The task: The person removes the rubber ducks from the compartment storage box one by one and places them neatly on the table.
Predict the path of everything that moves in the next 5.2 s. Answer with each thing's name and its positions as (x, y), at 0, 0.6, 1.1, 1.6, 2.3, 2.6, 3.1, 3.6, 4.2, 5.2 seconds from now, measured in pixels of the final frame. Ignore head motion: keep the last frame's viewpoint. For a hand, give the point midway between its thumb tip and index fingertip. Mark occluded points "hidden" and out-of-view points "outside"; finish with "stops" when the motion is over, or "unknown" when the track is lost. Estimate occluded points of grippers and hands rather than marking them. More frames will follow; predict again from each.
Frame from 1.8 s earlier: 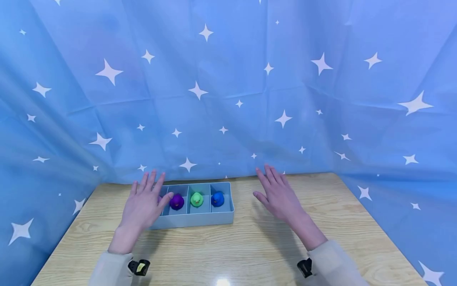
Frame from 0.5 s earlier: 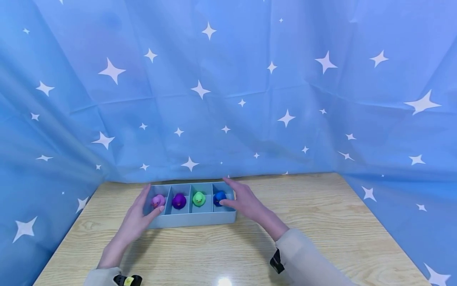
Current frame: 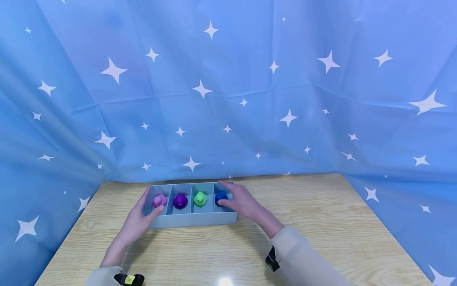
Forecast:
blue rubber duck: (221, 198) (221, 198) (221, 198) (221, 198) (221, 200) (221, 201) (220, 200) (221, 197) (223, 191) (246, 194)
right hand: (224, 192) (222, 193) (222, 194) (223, 193) (223, 197) (223, 199) (222, 200) (223, 197) (227, 189) (253, 191)

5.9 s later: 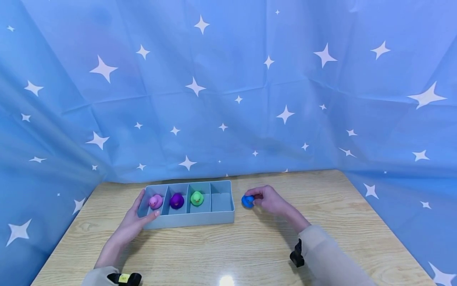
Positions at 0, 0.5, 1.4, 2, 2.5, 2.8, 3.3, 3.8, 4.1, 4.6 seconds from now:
right hand: (255, 199) (254, 200) (232, 186) (203, 190) (196, 191) (196, 191) (198, 193) (199, 197) (199, 198) (199, 201)

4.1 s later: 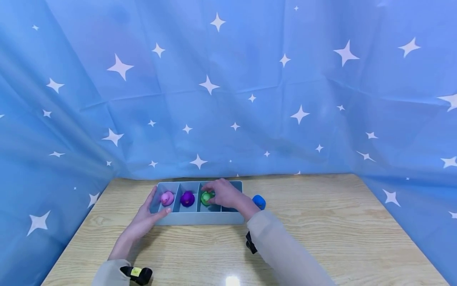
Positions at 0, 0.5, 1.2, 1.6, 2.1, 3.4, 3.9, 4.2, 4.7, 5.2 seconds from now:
green rubber duck: (207, 198) (206, 201) (205, 203) (205, 202) (205, 200) (231, 187) (249, 187) (259, 187) (272, 193) (277, 201)
right hand: (209, 198) (209, 200) (207, 201) (207, 201) (208, 199) (236, 184) (255, 186) (265, 187) (279, 192) (284, 200)

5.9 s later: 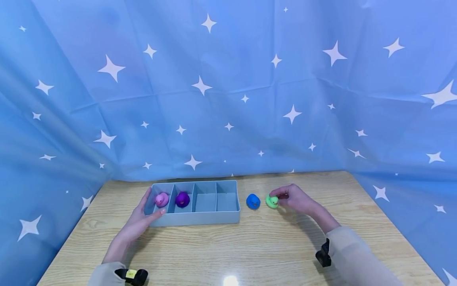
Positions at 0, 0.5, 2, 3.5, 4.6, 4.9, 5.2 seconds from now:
right hand: (279, 200) (278, 200) (210, 188) (181, 195) (182, 196) (182, 198) (182, 201)

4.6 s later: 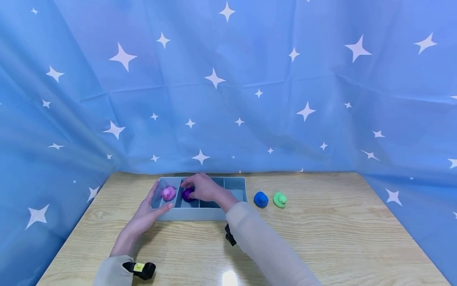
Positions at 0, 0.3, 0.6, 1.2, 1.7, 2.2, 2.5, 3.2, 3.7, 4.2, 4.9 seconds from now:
purple rubber duck: (188, 195) (188, 195) (188, 196) (186, 199) (186, 197) (187, 194) (191, 192) (220, 190) (245, 187) (268, 188) (294, 191)
right hand: (190, 192) (190, 193) (190, 196) (190, 198) (189, 195) (191, 192) (195, 189) (224, 188) (251, 185) (275, 186) (303, 189)

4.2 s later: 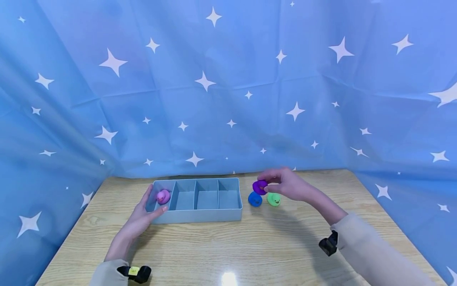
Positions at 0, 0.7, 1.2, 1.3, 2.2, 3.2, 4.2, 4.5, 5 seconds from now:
purple rubber duck: (260, 188) (286, 189) (292, 194) (292, 195) stops
right hand: (267, 185) (294, 187) (299, 193) (299, 194) (299, 197) (301, 197) (280, 184) (263, 185) (233, 191)

